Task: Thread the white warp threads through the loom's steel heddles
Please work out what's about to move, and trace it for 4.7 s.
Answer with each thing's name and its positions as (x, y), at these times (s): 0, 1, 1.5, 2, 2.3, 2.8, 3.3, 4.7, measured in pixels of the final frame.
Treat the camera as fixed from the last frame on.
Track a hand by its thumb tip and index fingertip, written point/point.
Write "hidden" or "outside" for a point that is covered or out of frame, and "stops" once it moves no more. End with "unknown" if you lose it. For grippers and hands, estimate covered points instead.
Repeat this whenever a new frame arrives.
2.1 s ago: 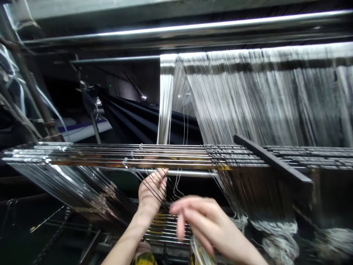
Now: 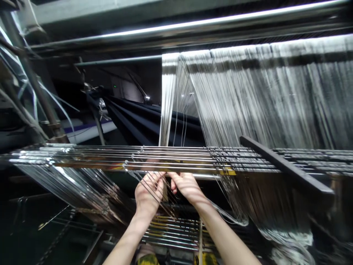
strands of white warp thread: (168, 175) (180, 188) (183, 186) (184, 186) (171, 179) (179, 181) (177, 203) (179, 205)
left hand: (161, 178)/(165, 173) (168, 175)/(168, 173) (175, 181)/(174, 173) (182, 194)/(182, 197) (180, 191)/(181, 185) (176, 187)/(178, 187) (171, 218)/(169, 221) (171, 231)/(169, 215)
right hand: (169, 170)/(175, 184) (188, 174)/(184, 174) (187, 173)/(183, 179) (193, 177)/(187, 175) (173, 176)/(167, 172) (183, 174)/(178, 173) (187, 210)/(180, 210) (185, 222)/(178, 221)

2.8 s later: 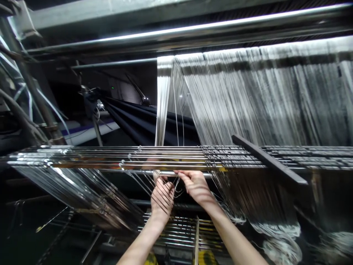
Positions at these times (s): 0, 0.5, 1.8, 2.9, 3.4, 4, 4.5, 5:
flat wooden stick: (197, 241) (197, 241) (197, 241) (203, 244) outside (177, 237) (198, 245) (198, 245)
strands of white warp thread: (176, 181) (173, 202) (174, 203) (192, 204) (198, 204) (182, 188) (169, 175) (170, 173)
small bunch of steel heddles: (150, 184) (144, 189) (147, 189) hidden hidden (134, 186) (146, 187) (150, 187)
left hand: (173, 187)/(175, 187) (168, 216)/(165, 220) (167, 230)/(165, 214) (209, 254)/outside outside (171, 248)/outside (165, 179)/(169, 176) (159, 176)/(163, 172)
right hand: (179, 174)/(175, 173) (183, 208)/(175, 209) (180, 219)/(174, 219) unknown

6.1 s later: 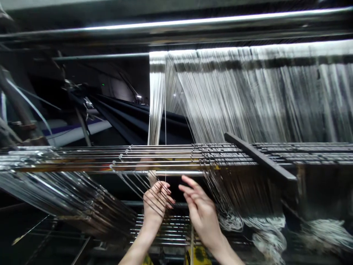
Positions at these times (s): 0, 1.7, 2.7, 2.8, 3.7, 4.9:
strands of white warp thread: (165, 178) (163, 189) (169, 184) (164, 186) (168, 188) (170, 196)
small bunch of steel heddles: (145, 187) (141, 189) (141, 188) (137, 189) (139, 187) (141, 190)
left hand: (170, 182)/(169, 186) (166, 196)/(169, 196) (165, 203)/(169, 196) (163, 206)/(169, 201) (167, 206)/(171, 200) (168, 211)/(173, 211)
right hand: (188, 196)/(178, 189) (189, 203)/(178, 208) (178, 177)/(174, 179) (179, 186)/(172, 185) (171, 195)/(168, 198) (173, 203)/(169, 204)

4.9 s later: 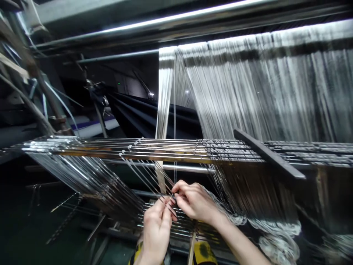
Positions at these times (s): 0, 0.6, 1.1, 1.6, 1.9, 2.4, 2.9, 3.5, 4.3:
strands of white warp thread: (174, 188) (174, 188) (176, 185) (174, 180) (169, 167) (165, 166) (179, 177) (170, 193) (171, 198)
left hand: (172, 201)/(177, 202) (171, 199)/(176, 200) (167, 195)/(172, 198) (162, 170)/(165, 163) (160, 170)/(165, 163) (157, 169)/(162, 164) (178, 181)/(177, 181) (170, 211)/(166, 212) (170, 218)/(172, 215)
right hand: (177, 195)/(173, 195) (177, 195)/(173, 193) (191, 187)/(182, 190) (179, 174)/(174, 174) (170, 162)/(166, 166) (167, 162)/(164, 165) (184, 168)/(179, 165) (175, 197)/(170, 196) (176, 207)/(171, 206)

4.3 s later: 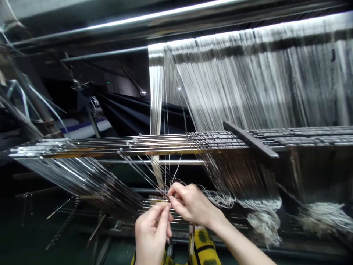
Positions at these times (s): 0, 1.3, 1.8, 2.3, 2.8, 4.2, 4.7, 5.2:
flat wooden stick: (192, 239) (197, 223) (167, 248) (157, 215) (187, 222) stops
strands of white warp thread: (169, 191) hidden (194, 185) (182, 178) (170, 169) (174, 161) (177, 172) (169, 178)
small bunch of steel heddles: (148, 177) hidden hidden (127, 176) (142, 177) (148, 175) (143, 175) (144, 174)
left hand: (168, 209)/(171, 207) (203, 232)/(206, 253) (162, 244)/(164, 264) (155, 225)/(158, 244) (167, 181)/(173, 175) (167, 170)/(165, 161) (174, 180)/(172, 175) unknown

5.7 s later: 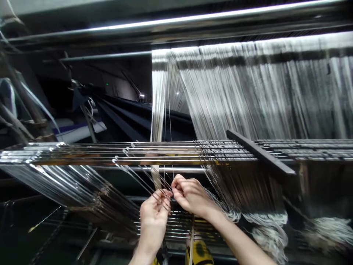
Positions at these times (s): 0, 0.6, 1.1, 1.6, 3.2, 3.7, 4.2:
strands of white warp thread: (171, 184) (172, 188) (171, 187) (169, 189) (167, 188) (174, 187) (161, 167)
left hand: (171, 195)/(171, 192) (161, 199)/(164, 197) (170, 201)/(171, 202) (160, 198)/(162, 198) (167, 207)/(171, 211) (163, 186)/(167, 185) (156, 174)/(161, 166)
right hand: (175, 188)/(172, 189) (179, 186)/(173, 186) (173, 187)/(170, 190) (175, 186)/(168, 187) (171, 196)/(169, 195) unknown

